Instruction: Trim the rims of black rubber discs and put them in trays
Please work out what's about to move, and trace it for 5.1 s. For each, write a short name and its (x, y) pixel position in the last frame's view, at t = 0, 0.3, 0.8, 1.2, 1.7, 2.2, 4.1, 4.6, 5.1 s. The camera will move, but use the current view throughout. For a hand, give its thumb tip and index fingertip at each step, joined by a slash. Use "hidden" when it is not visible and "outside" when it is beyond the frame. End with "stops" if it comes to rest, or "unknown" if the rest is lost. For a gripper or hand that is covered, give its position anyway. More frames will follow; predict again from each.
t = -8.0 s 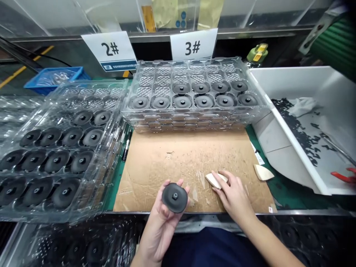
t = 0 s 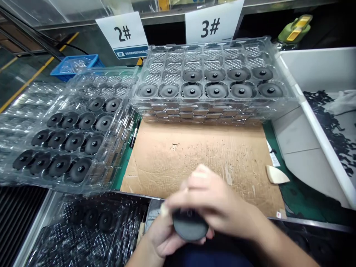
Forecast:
black rubber disc: (190, 221) (189, 219) (183, 205) (195, 208) (194, 207) (161, 164) (172, 75) stops
cream wedge-shaped sponge: (165, 210) (195, 176) (197, 172) (200, 172) stops
left hand: (187, 202)/(205, 207) (178, 211)/(197, 196) (164, 200)/(188, 189) (199, 230)/(175, 186) (181, 214)/(190, 211) (159, 163)/(160, 158) (143, 139)/(147, 135) unknown
right hand: (189, 198)/(173, 202) (202, 174)/(193, 170) (202, 176)/(196, 165) (213, 199)/(210, 186) (206, 206)/(202, 195) (190, 142)/(183, 143) (327, 130)/(284, 119) unknown

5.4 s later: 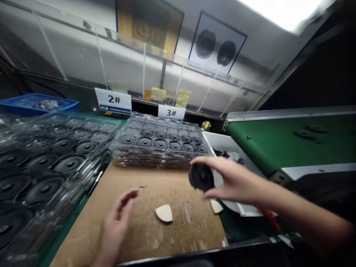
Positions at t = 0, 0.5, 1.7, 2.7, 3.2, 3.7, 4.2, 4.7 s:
black rubber disc: (201, 177) outside (160, 208) (167, 209) (171, 210) (172, 209) stops
cream wedge-shaped sponge: (164, 214) (164, 214) (147, 224) (143, 251) (173, 200) (154, 218) (170, 236) (168, 230)
left hand: (129, 203)/(131, 192) outside/(176, 257) (147, 231)/(150, 213) unknown
right hand: (205, 195)/(193, 163) (174, 259)/outside (161, 230)/(152, 214) (166, 239)/(148, 241) (175, 205)/(168, 199) (173, 227)/(163, 214) (177, 235)/(163, 231) (178, 227)/(170, 216)

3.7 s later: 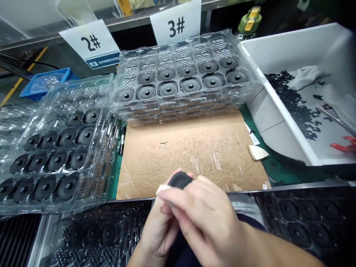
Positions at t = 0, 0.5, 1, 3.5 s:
black rubber disc: (177, 201) (176, 199) (175, 201) (174, 209)
cream wedge-shaped sponge: (163, 191) (192, 201) (196, 179) (175, 165)
right hand: (190, 205)/(172, 190) (199, 205)/(180, 200) (206, 178)/(196, 169) (188, 174)/(173, 165)

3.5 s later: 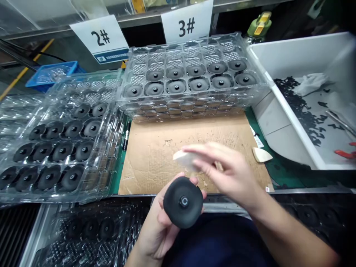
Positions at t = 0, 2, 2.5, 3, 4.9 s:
black rubber disc: (183, 202) (189, 263) hidden hidden (179, 208)
cream wedge-shaped sponge: (185, 159) (201, 186) (198, 232) hidden (146, 195)
left hand: (167, 214)/(183, 174) (192, 266)/(198, 221) unknown
right hand: (198, 168)/(183, 159) (212, 181)/(200, 174) unknown

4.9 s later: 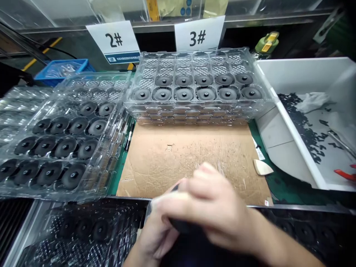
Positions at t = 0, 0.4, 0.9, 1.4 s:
black rubber disc: (182, 219) (177, 205) (170, 200) (191, 202)
cream wedge-shaped sponge: (155, 204) (190, 180) (194, 164) (198, 169)
left hand: (187, 205)/(188, 185) (170, 208)/(178, 183) (162, 208)/(170, 179) (191, 224)/(173, 184)
right hand: (187, 203)/(166, 200) (202, 180)/(192, 175) (199, 167)/(189, 161) (210, 176)/(206, 163)

